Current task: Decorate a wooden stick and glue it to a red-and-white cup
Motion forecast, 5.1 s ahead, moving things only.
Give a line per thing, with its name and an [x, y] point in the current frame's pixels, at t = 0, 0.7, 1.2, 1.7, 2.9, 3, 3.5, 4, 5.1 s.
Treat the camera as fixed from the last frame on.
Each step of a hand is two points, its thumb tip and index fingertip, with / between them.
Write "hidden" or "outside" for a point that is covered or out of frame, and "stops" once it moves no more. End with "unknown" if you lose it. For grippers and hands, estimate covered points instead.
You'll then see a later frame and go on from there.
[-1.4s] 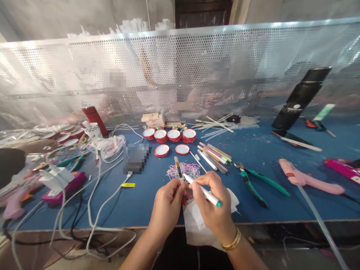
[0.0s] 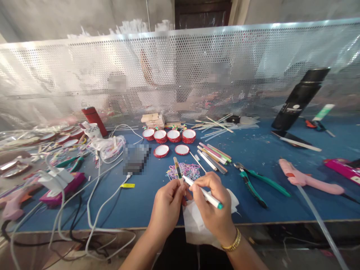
right hand: [196, 185]/[194, 190] [196, 184]/[196, 188] [195, 185]/[191, 181] [196, 185]/[191, 180] [196, 186]/[195, 191] stops

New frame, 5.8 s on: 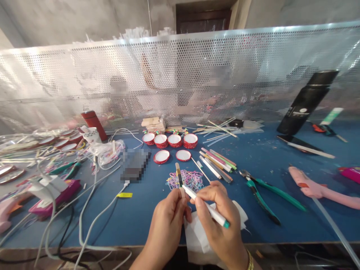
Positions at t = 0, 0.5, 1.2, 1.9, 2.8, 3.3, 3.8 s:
left hand: [186, 196]/[187, 210] [186, 196]/[187, 209] [185, 196]/[189, 203] [186, 196]/[188, 208] stops
right hand: [199, 199]/[198, 204] [201, 197]/[199, 203] [200, 197]/[196, 193] [199, 199]/[198, 203] [202, 198]/[200, 202] [199, 200]/[197, 203] [201, 198]/[200, 204]

